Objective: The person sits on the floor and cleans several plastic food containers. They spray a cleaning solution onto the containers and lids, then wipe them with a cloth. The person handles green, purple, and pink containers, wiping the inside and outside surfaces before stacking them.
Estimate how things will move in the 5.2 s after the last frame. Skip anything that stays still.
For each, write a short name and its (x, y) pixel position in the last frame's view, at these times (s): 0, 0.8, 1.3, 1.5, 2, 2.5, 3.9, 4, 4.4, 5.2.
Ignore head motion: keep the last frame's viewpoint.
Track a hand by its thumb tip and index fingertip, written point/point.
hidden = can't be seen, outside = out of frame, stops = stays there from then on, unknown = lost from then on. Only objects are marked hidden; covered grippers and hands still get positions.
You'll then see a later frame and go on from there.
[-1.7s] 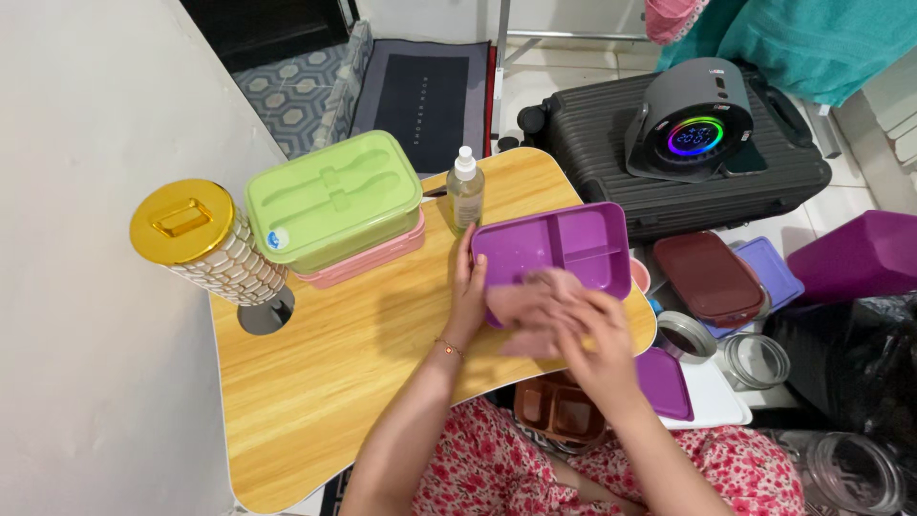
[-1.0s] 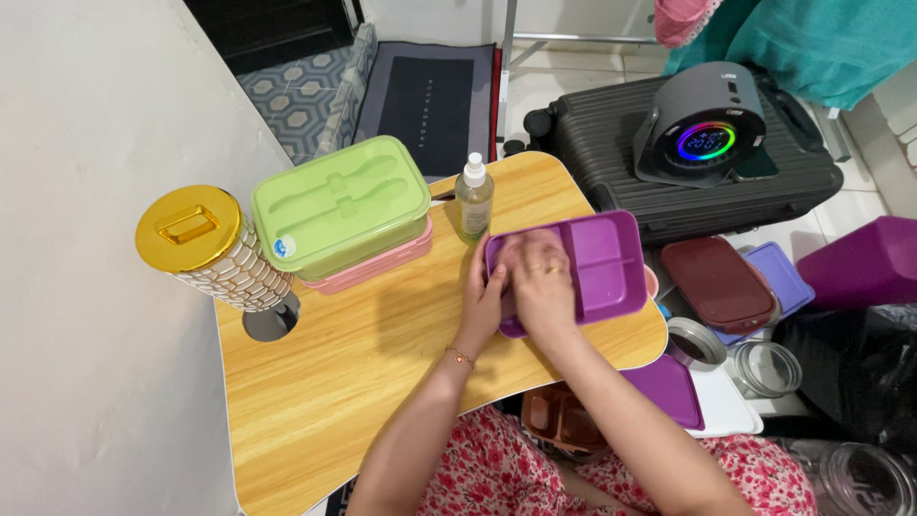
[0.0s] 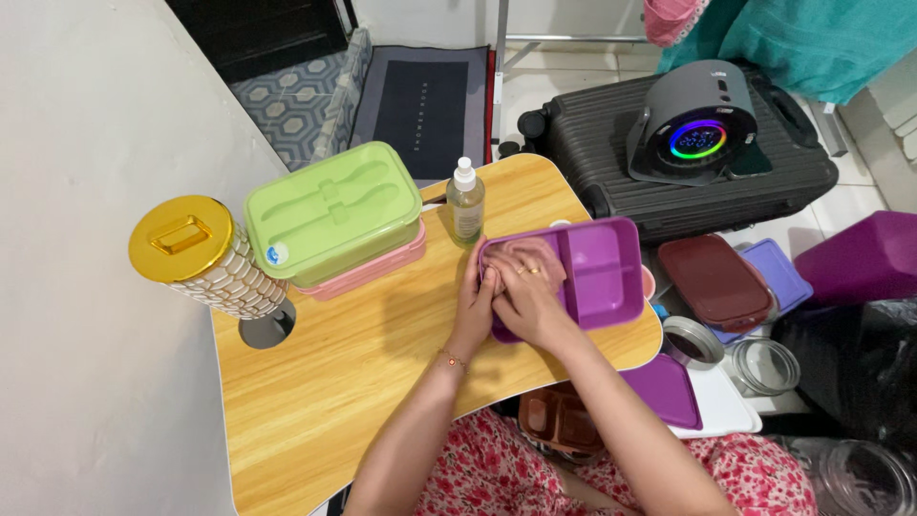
purple divided lunch box: (562, 278) (558, 273) (575, 286) (571, 278) (576, 300) (569, 288) (559, 277) stops
pink cloth: (524, 262) (514, 299) (563, 294) (556, 278) (539, 275) (559, 288) (566, 282) (581, 298) (574, 351) (627, 349)
left hand: (493, 269)/(484, 238) (493, 264)/(487, 236) (505, 271)/(497, 240) (507, 273)/(496, 239) (506, 278)/(501, 246) (505, 276)/(495, 245) (495, 269)/(483, 236) (495, 269)/(482, 237) (490, 267)/(480, 233) (524, 295)/(474, 260)
right hand: (502, 292)/(494, 259) (503, 308)/(508, 273) (531, 321)/(540, 297) (534, 299)/(546, 265) (510, 308)/(500, 274) (522, 306)/(541, 274) (539, 320)/(546, 296) (532, 317)/(540, 298) (626, 331)/(611, 346) (615, 335)/(635, 325)

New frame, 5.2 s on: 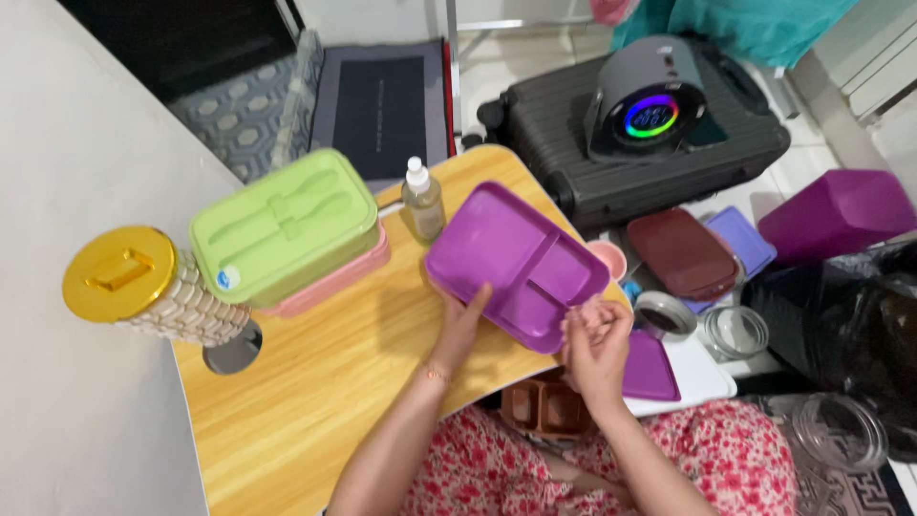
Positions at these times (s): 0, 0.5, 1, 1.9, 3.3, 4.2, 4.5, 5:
purple divided lunch box: (516, 267) (497, 258) (496, 262) (533, 244) (524, 248) (518, 243) stops
pink cloth: (587, 327) (530, 303) (498, 314) (547, 351) (550, 289) (573, 322) (574, 308) (570, 305)
left hand: (483, 284)/(432, 252) (457, 259)/(411, 231) (459, 260)/(413, 230) (495, 276)/(472, 238) (490, 272)/(467, 235) (482, 271)/(460, 236) stops
right hand: (574, 315)/(594, 302) (504, 341)/(484, 312) (504, 340)/(482, 323) (510, 315)/(525, 309) (547, 305)/(537, 275) (544, 302)/(542, 307) (580, 277)/(559, 277) (513, 305)/(512, 265)

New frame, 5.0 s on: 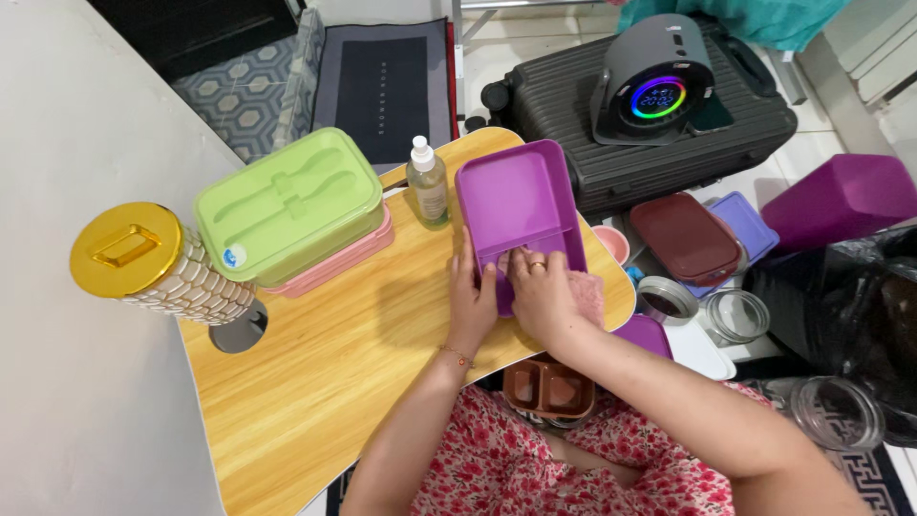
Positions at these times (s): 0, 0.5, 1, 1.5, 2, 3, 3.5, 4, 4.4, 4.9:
purple divided lunch box: (520, 228) (525, 235) (516, 225) (545, 242) (558, 250) (550, 275) (564, 255) (536, 266) stops
pink cloth: (576, 294) (561, 333) (560, 336) (660, 296) (580, 282) (609, 247) (692, 251) (584, 248) (483, 265) (661, 284)
left hand: (491, 265)/(464, 228) (487, 261)/(463, 226) (484, 259)/(459, 224) (505, 268)/(484, 230) (510, 283)/(496, 240) (522, 311)/(518, 266) (489, 264)/(513, 254) (454, 244)/(472, 236) (459, 249)/(478, 244) (448, 243)/(472, 243)
right hand: (520, 294)/(518, 254) (540, 305)/(530, 308) (552, 314)/(539, 281) (657, 282)/(644, 247) (522, 286)/(514, 269) (591, 218)/(569, 196) (687, 221)/(655, 207) (582, 214)/(588, 187) (465, 309)/(447, 263) (676, 264)/(691, 238)

